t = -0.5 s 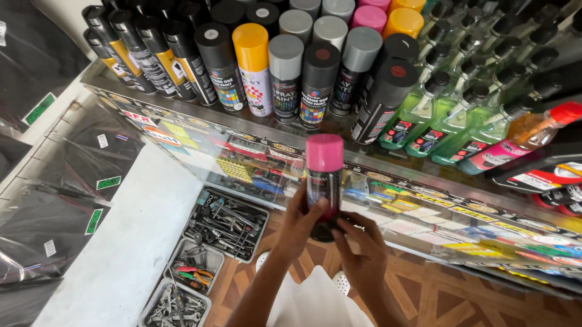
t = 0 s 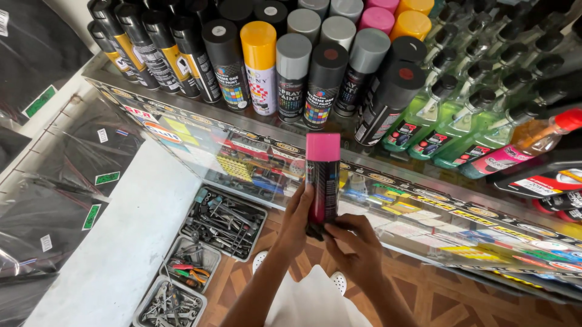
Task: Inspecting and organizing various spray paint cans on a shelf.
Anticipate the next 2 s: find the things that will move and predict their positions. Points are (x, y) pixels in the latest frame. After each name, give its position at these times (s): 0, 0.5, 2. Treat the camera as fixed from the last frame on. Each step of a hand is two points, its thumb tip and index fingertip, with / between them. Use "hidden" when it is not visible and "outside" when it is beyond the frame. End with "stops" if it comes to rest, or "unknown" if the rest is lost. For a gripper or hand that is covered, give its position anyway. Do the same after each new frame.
black spray paint can with pink cap: (323, 183) (316, 193) (325, 200)
left hand: (310, 189)/(316, 180) (306, 199)/(318, 186) (316, 196)/(327, 193)
right hand: (328, 230)/(329, 219) (329, 236)/(327, 224) (321, 224)/(336, 170)

